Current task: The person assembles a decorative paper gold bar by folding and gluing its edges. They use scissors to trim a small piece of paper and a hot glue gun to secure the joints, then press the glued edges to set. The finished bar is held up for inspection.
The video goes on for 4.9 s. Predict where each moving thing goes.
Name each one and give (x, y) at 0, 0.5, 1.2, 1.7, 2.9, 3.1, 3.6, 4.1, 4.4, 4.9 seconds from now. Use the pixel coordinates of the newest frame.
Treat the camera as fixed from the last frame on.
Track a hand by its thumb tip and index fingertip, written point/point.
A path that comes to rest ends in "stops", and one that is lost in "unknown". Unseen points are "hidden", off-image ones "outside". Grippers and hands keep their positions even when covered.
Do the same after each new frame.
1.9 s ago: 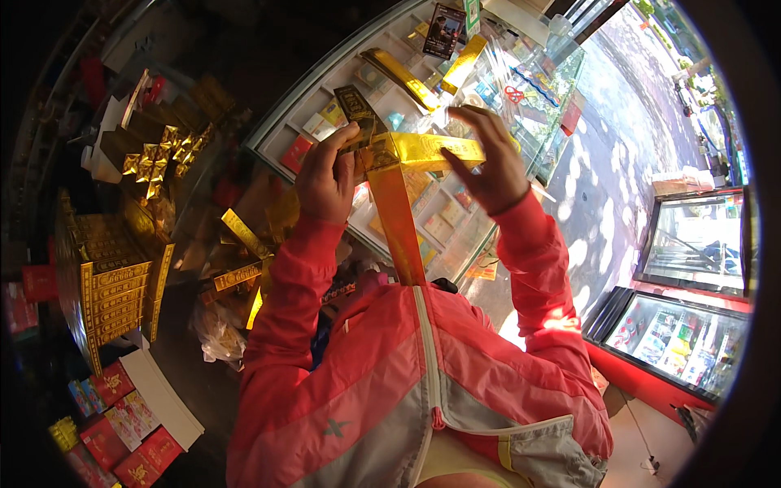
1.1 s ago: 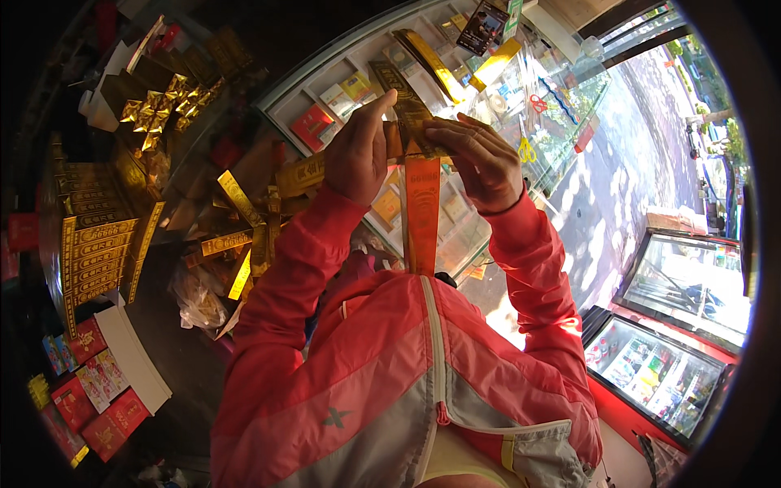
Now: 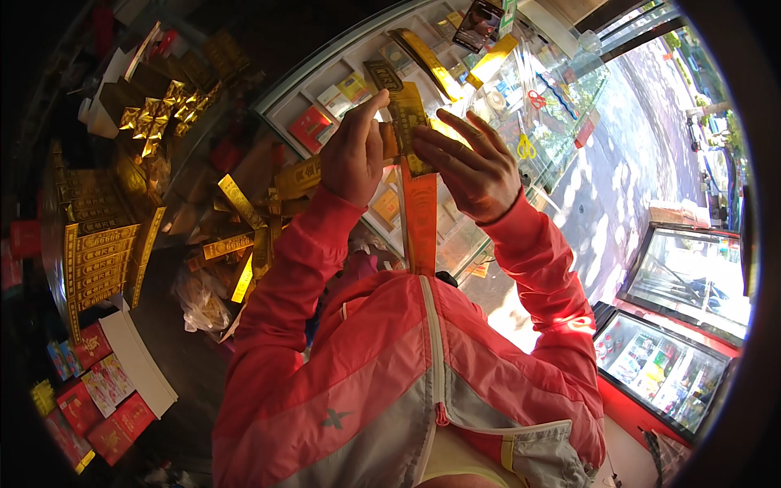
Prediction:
gold paper bar assembly: (410, 149) (407, 145) (398, 134) (398, 129) (399, 122) (401, 122) (408, 131) (400, 135) (400, 138) (409, 141)
left hand: (373, 122)/(385, 91) (372, 122)/(383, 91) (366, 121)/(371, 90) (370, 121)/(366, 94) (378, 131)/(373, 112) (379, 130)/(374, 111) (376, 132)/(371, 114) (363, 127)/(359, 109) (388, 124)/(387, 99) (404, 148)/(407, 108)
right hand: (442, 163)/(423, 142) (425, 164)/(414, 131) (412, 150)/(397, 117) (377, 196)/(400, 114) (369, 181)/(401, 96) (375, 179)/(410, 94) (420, 149)/(459, 83) (434, 181)/(436, 182) (402, 195)/(409, 174) (400, 200)/(410, 180)

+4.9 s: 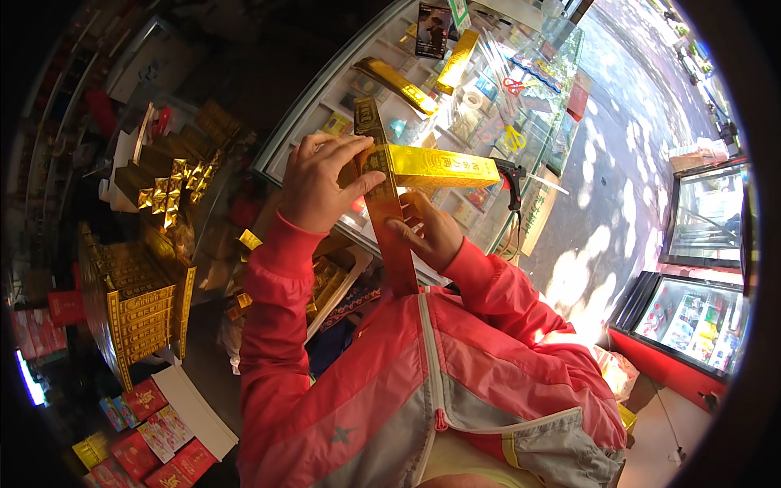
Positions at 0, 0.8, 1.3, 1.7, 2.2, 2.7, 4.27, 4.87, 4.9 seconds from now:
black hot glue gun: (511, 174) (511, 174) (511, 174) (511, 174) (511, 174) hidden (439, 209) (420, 183) (420, 183)
left hand: (376, 178)/(368, 140) (379, 157)/(370, 135) (373, 138)/(367, 134) (370, 134)/(366, 131) (362, 134)/(371, 129) (371, 146)/(373, 135) (363, 168)/(362, 164) (353, 153)/(361, 144) (353, 151)/(362, 142)
right hand: (391, 224)/(399, 203) (392, 219)/(400, 197) (375, 210)/(371, 167) (364, 218)/(370, 166) (352, 216)/(368, 163) (456, 173)/(455, 163) (430, 229)/(445, 206) (417, 204)/(428, 185) (416, 203)/(428, 184)

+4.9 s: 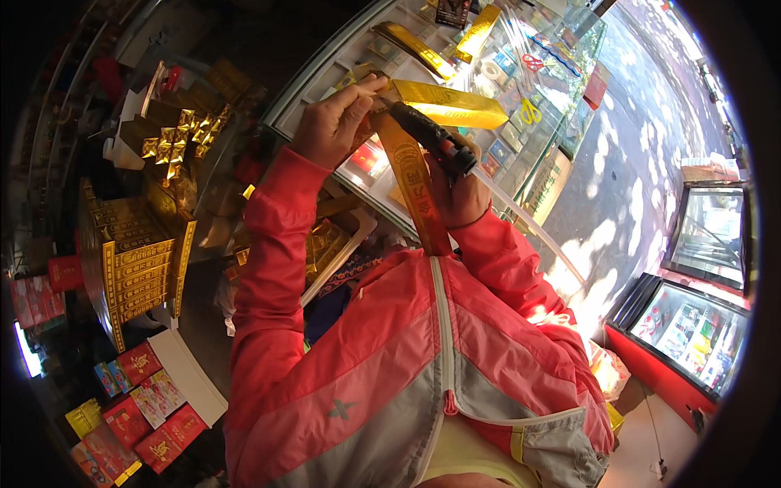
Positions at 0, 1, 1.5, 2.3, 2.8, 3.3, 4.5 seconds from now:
gold paper bar assembly: (390, 117) (388, 112) (386, 112) (378, 108) (380, 105) (383, 108) (401, 112)
black hot glue gun: (434, 138) (441, 132) (436, 127) (420, 133) (425, 133) (439, 127) (493, 80)
left hand: (368, 100)/(378, 93) (367, 96)/(377, 80) (368, 100)/(376, 82) (344, 106)/(371, 87) (346, 109)/(379, 90) (345, 110)/(374, 89) (396, 112)/(398, 94)
right hand: (429, 159)/(443, 139) (437, 155)/(454, 133) (431, 148)/(448, 127) (419, 157)/(437, 129) (426, 159)/(442, 132) (431, 155)/(452, 130) (472, 98)/(478, 86)

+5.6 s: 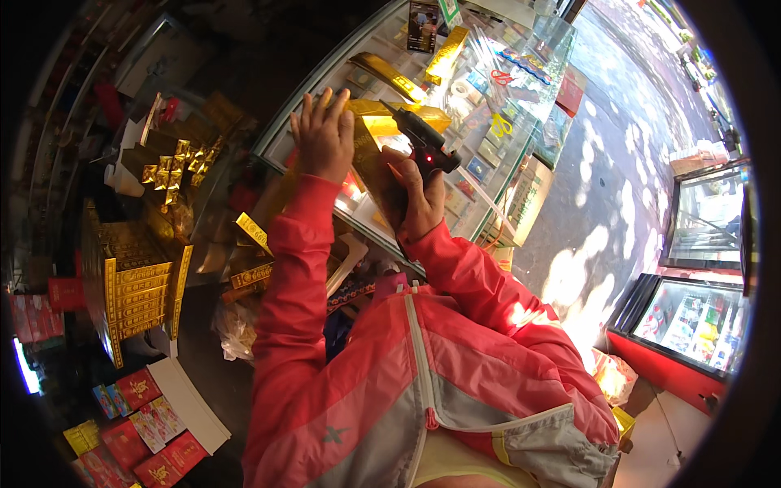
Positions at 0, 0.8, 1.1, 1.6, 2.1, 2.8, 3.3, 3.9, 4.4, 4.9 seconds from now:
gold paper bar assembly: (364, 134) (361, 127) (358, 126) (359, 145) (354, 141) stops
black hot glue gun: (425, 140) (477, 164) (513, 183) (454, 109) (420, 92) (423, 102) (416, 128) (417, 134) (421, 124) (425, 119)
left hand: (349, 113)/(341, 91) (360, 99)/(340, 82) (354, 97)/(341, 86) (375, 152)/(358, 108) (372, 140)/(350, 109) (358, 128)/(357, 112) (340, 119)/(352, 107) (338, 122)/(350, 104) (344, 119)/(351, 91) (338, 117)/(336, 86)
right hand: (410, 164)/(397, 154) (463, 178)/(449, 171) (499, 199)/(490, 187) (445, 129)/(432, 126) (412, 117)/(399, 121) (406, 127)/(395, 129) (400, 150)/(397, 159) (403, 157)/(398, 165) (405, 146)/(404, 158) (409, 143)/(407, 153)

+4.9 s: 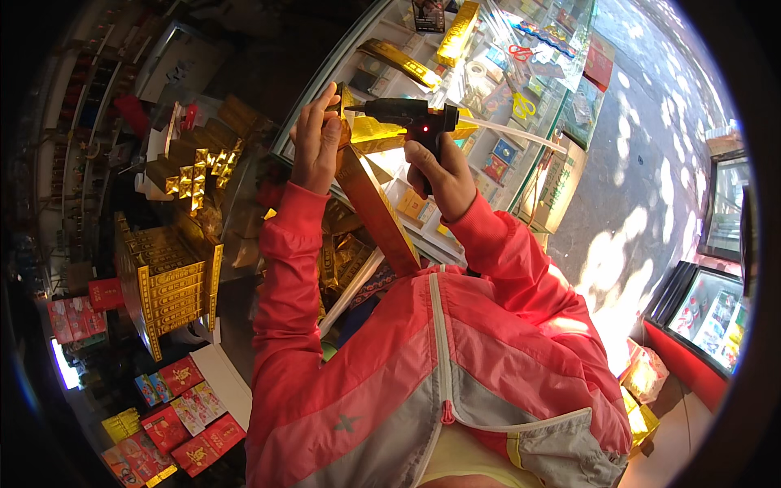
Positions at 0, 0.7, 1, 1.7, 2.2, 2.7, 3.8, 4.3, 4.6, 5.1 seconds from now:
black hot glue gun: (415, 117) (417, 139) (412, 141) (494, 127) (522, 134) (508, 153) stops
left hand: (335, 118)/(332, 85) (335, 119)/(332, 87) (337, 120)/(333, 88) (356, 131)/(340, 91) (361, 130)/(341, 92) (348, 114)/(340, 92) (344, 108)/(335, 89) (339, 109)/(331, 95) (340, 131)/(324, 103) (354, 155)/(327, 112)
right hand: (410, 140)/(412, 149) (409, 162)/(412, 166) (405, 165)/(409, 171) (491, 142)/(477, 147) (512, 142)/(520, 165) (379, 167)/(361, 124) (341, 177)/(348, 118) (357, 174)/(380, 113) (365, 169)/(361, 114) (370, 147)/(348, 105)

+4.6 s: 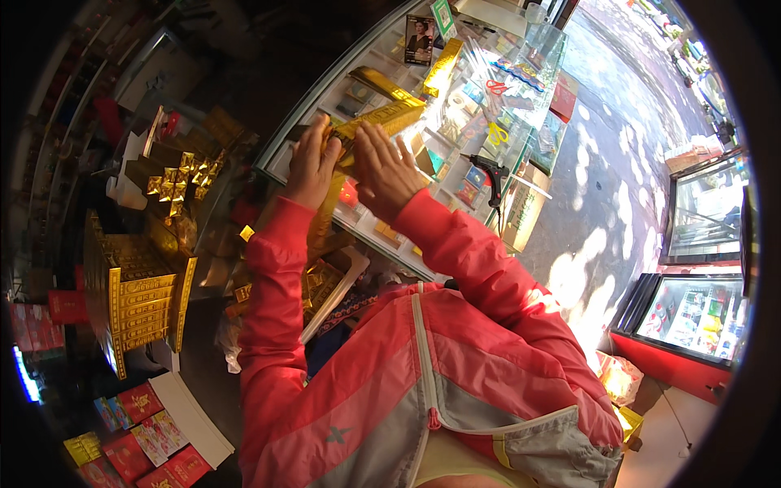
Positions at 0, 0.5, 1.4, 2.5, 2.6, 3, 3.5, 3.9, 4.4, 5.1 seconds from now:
gold paper bar assembly: (344, 142) (345, 154) (339, 143) (340, 147) (346, 145) (364, 137) (367, 136) (369, 138) (362, 135) (356, 140)
small brown cardboard strip: (425, 163) (419, 161) (414, 159) (475, 129) (499, 121) (517, 125) (518, 127) (517, 128) (471, 121) (338, 111)
left hand: (339, 143)/(324, 116) (350, 167)/(330, 124) (336, 136)/(325, 116) (341, 113)/(326, 100) (350, 110)/(338, 96) (360, 100)/(349, 105) (365, 101)/(353, 108) (368, 101)/(355, 108) (368, 94)/(351, 90) (339, 95)/(359, 97)
right hand: (358, 183)/(361, 129) (365, 162)/(351, 119) (418, 176)/(421, 166) (468, 148)/(475, 145) (489, 140)/(493, 139) (504, 146)/(508, 148) (506, 149)/(508, 147) (505, 147)/(508, 150) (464, 141)/(460, 138) (483, 166)/(489, 162)

